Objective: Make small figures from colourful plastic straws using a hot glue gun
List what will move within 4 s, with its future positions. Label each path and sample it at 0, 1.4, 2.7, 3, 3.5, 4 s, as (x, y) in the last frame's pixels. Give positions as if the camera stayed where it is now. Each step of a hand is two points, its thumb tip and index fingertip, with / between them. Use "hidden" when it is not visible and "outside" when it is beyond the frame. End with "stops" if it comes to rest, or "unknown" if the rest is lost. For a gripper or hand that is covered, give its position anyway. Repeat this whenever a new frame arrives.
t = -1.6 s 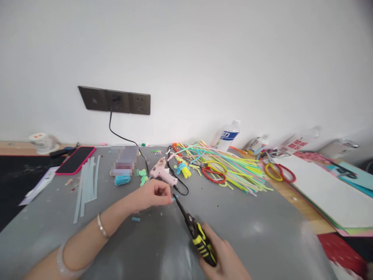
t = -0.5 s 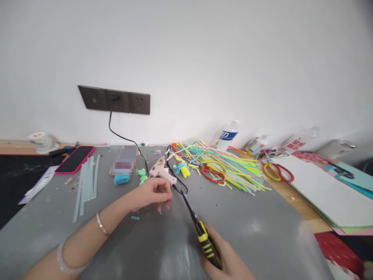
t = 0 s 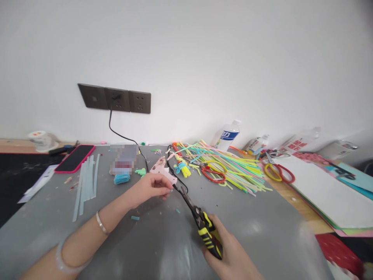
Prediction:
black and yellow snips: (205, 229) (201, 226) (204, 230) (203, 230) (216, 222) (204, 236)
small blue straw piece: (173, 187) (174, 193) (176, 195) (174, 197) (171, 194) (175, 196)
left hand: (174, 192)/(170, 190) (179, 195)/(172, 198) (182, 198)/(172, 202) (175, 199)/(170, 202) (171, 198)/(165, 197) (174, 202)/(168, 199)
right hand: (209, 249)/(200, 223) (206, 243)/(199, 220) (211, 247)/(202, 224) (210, 246)/(203, 223) (219, 238)/(214, 215) (208, 259)/(194, 229)

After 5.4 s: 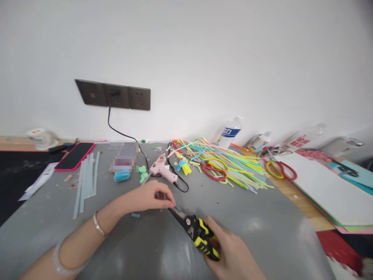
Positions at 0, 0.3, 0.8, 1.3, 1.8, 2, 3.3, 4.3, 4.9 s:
black and yellow snips: (201, 234) (201, 234) (207, 224) (197, 219) (197, 217) (199, 218) (217, 201) (217, 201) (229, 210)
small blue straw piece: (176, 207) (173, 199) (174, 183) (173, 186) (173, 185) (174, 184) (174, 201) hidden hidden
small blue straw offcut: (178, 208) (178, 208) (178, 208) (178, 208) (178, 208) (178, 208) (178, 208) (177, 208) (177, 186)
left hand: (175, 206)/(174, 209) (175, 196)/(172, 200) (176, 183)/(170, 185) (177, 187)/(171, 193) (177, 187)/(174, 194) (178, 188)/(171, 195) (168, 201)/(173, 201) (177, 208)/(177, 212) (179, 191)/(175, 187)
right hand: (215, 255)/(198, 229) (213, 256)/(199, 228) (206, 242)/(200, 219) (202, 234)/(196, 210) (202, 229)/(198, 210) (202, 230)/(198, 215) (216, 205)/(217, 190) (216, 206)/(218, 190) (223, 213)/(224, 197)

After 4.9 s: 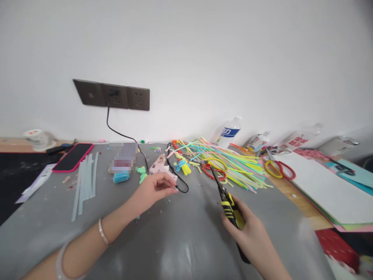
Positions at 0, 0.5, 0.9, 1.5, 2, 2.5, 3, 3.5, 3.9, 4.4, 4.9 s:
black and yellow snips: (230, 210) (204, 216) (200, 216) (200, 218) (210, 217) (225, 213) (223, 204) stops
pink hot glue gun: (161, 167) (161, 167) (161, 167) (161, 167) (161, 167) (161, 167) (161, 167) (156, 168) (161, 157) (207, 152) (212, 163)
small blue straw offcut: (177, 187) (176, 185) (174, 184) (173, 185) (177, 191) (169, 201) stops
left hand: (179, 192)/(175, 188) (178, 186)/(173, 188) (178, 187)/(170, 184) (178, 190)/(167, 186) (178, 194)/(175, 192) (168, 194)/(178, 195) (152, 163)/(157, 162) (148, 166)/(157, 162) (165, 200)/(176, 204) (165, 187)/(172, 187) (167, 185)/(173, 190)
right hand: (223, 213)/(224, 197) (209, 231)/(204, 201) (205, 229)/(200, 202) (206, 230)/(197, 206) (210, 229)/(207, 203) (224, 217)/(225, 201) (213, 199)/(217, 183) (161, 176)/(163, 163) (164, 161)/(164, 160) (205, 157)/(201, 165) (211, 173)/(205, 180)

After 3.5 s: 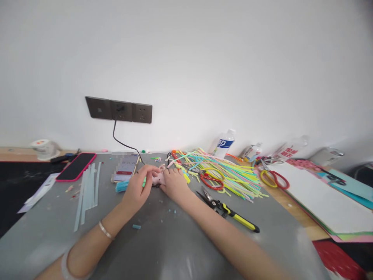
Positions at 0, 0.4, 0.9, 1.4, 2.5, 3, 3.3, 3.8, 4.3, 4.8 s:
pink hot glue gun: (159, 177) (164, 166) (205, 162) (210, 173) (204, 173) (203, 173) (203, 173) (202, 173) (204, 174) (206, 174)
left hand: (151, 174)/(159, 171) (167, 208)/(178, 212) (166, 196)/(173, 196) (168, 194)/(174, 199) (168, 194)/(174, 199) (168, 194)/(173, 200) (168, 195)/(174, 200) (168, 194)/(173, 200) (168, 196)/(173, 201) (168, 184)/(173, 184)
right hand: (162, 185)/(164, 172) (165, 170)/(165, 169) (204, 166)/(200, 174) (210, 182)/(204, 189) (206, 181)/(205, 191) (206, 182)/(204, 192) (206, 183)/(206, 193) (207, 182)/(203, 191) stops

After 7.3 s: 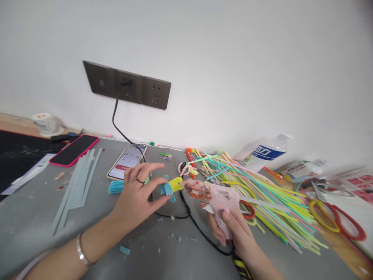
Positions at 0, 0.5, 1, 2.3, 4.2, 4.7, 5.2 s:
pink hot glue gun: (219, 200) (216, 204) (217, 206) (215, 209) (213, 209) (221, 208) (219, 209)
yellow and blue straw figure: (172, 187) (171, 188) (171, 188) (169, 186) (171, 187) (174, 196) (173, 193)
left hand: (164, 189)/(164, 184) (166, 190)/(163, 185) (167, 191)/(164, 185) (165, 188)/(163, 184) (165, 189)/(164, 184) (168, 197)/(169, 190) (167, 196)/(168, 187)
right hand: (221, 209)/(219, 236) (221, 216)/(220, 244) (221, 219)/(208, 228) (218, 227)/(208, 232) (214, 224)/(219, 241) (224, 219)/(210, 225) (222, 220)/(206, 224)

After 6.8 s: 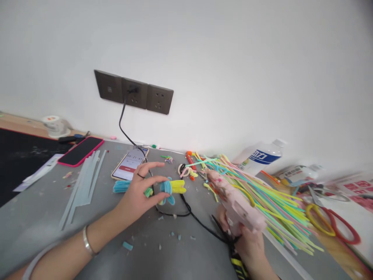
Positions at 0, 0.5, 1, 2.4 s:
pink hot glue gun: hidden (217, 211) (199, 197) (194, 196)
yellow and blue straw figure: (172, 187) (168, 181) (166, 176) (171, 189)
left hand: (166, 189)/(167, 182) (161, 181)/(162, 176) (158, 178)/(159, 170) (166, 191)/(166, 183)

